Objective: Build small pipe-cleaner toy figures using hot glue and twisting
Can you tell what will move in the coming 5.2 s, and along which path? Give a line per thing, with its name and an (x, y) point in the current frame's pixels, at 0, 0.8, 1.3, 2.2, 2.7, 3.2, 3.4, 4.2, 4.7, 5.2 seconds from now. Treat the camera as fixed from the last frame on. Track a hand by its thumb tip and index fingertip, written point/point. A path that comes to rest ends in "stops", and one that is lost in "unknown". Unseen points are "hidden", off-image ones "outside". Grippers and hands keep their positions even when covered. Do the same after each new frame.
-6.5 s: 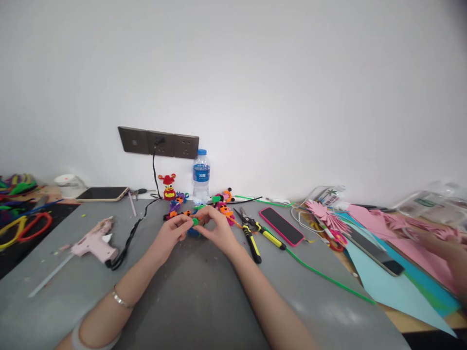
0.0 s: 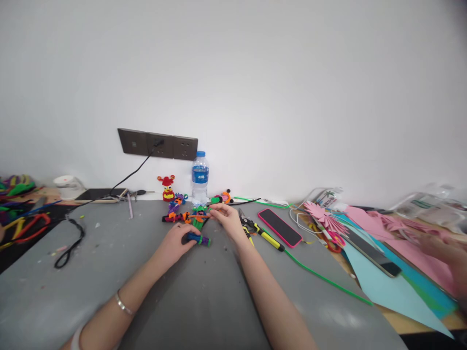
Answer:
blue and green pipe-cleaner figure body: (197, 238) (198, 223) (197, 227) (194, 223) (195, 225) (196, 224) (195, 227) (192, 220) (186, 215) (176, 207)
left hand: (195, 240)/(200, 236) (196, 227)/(191, 223) (201, 233)/(200, 231) (195, 224)/(193, 219) (199, 233)/(198, 219) (199, 233)/(199, 219) (197, 236)/(199, 218) (195, 227)/(193, 215) (190, 221)/(188, 212) (174, 209)/(177, 206)
right hand: (210, 210)/(210, 208) (208, 213)/(205, 210) (205, 216)/(201, 213) (210, 211)/(209, 207) (208, 212)/(208, 210) (206, 214)/(206, 213) (205, 215)/(204, 214) (211, 221)/(210, 220) (219, 204)/(222, 222) (115, 286)/(116, 284)

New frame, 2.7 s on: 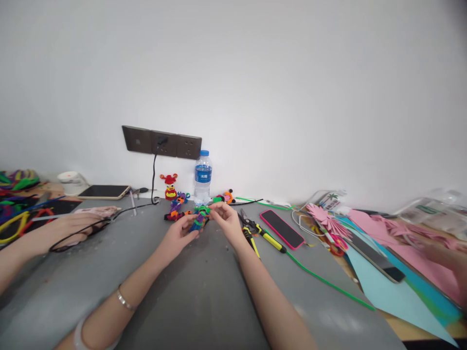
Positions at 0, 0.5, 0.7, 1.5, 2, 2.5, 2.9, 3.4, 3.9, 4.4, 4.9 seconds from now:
blue and green pipe-cleaner figure body: (197, 224) (198, 224) (196, 226) (194, 219) (188, 214) (178, 206) (171, 202) (171, 199) (182, 205) stops
pink hot glue gun: (93, 214) (93, 214) (93, 214) (93, 214) (93, 214) (93, 214) (93, 214) (93, 214) (30, 233) (60, 224) (37, 228)
green pipe-cleaner head with orange stem: (204, 212) (202, 212) (201, 211) (202, 215) (197, 220) stops
left hand: (200, 232)/(200, 218) (200, 232)/(200, 218) (199, 236)/(200, 218) (197, 226)/(195, 214) (192, 220)/(189, 211) (176, 208)/(179, 205) (168, 202)/(168, 201) (170, 204)/(171, 203) (183, 209)/(181, 208) (182, 208)/(182, 204) (186, 214)/(184, 209)
right hand: (210, 212)/(210, 210) (208, 214)/(208, 212) (207, 215)/(206, 213) (213, 221)/(212, 219) (222, 203)/(224, 222) (117, 283)/(118, 281) outside (54, 261)/(54, 253) (105, 242)/(105, 227) (82, 241)/(103, 210) (82, 239)/(109, 211)

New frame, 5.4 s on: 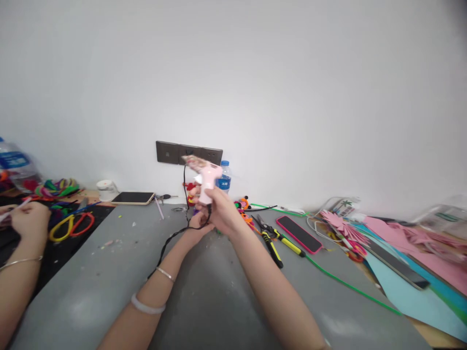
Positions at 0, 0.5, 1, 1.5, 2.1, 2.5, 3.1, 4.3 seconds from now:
blue and green pipe-cleaner figure body: (216, 220) (223, 232) (203, 208) (199, 211) stops
pink hot glue gun: (205, 175) (240, 194) (235, 212) (227, 217) stops
left hand: (207, 218)/(207, 214) (226, 244)/(226, 235) (209, 215)/(204, 211) (203, 214)/(202, 209) stops
right hand: (203, 189)/(199, 186) (235, 209)/(235, 207) (232, 220)/(226, 216) (225, 222)/(221, 230) (221, 224)/(219, 229) (221, 224)/(221, 229) stops

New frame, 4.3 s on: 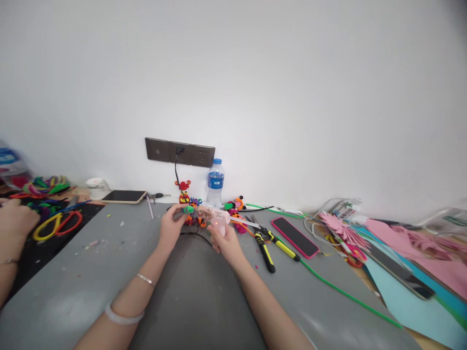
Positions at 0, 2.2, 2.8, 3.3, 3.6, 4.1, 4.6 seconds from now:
blue and green pipe-cleaner figure body: (186, 211) (213, 222) (203, 212) (195, 204) (196, 207) (197, 209) (203, 218)
pink hot glue gun: (216, 218) (120, 230) (123, 232) stops
green pipe-cleaner head with orange stem: (213, 224) (213, 224) (213, 224) (213, 224) (213, 224) (212, 221) (216, 214)
left hand: (189, 213)/(189, 208) (214, 226)/(211, 222) unknown
right hand: (208, 225)/(212, 232) (133, 235)/(133, 233) (183, 237)/(174, 233) (221, 236)/(222, 238) (221, 244)/(221, 242) (209, 223)/(216, 226) (215, 224)/(218, 217)

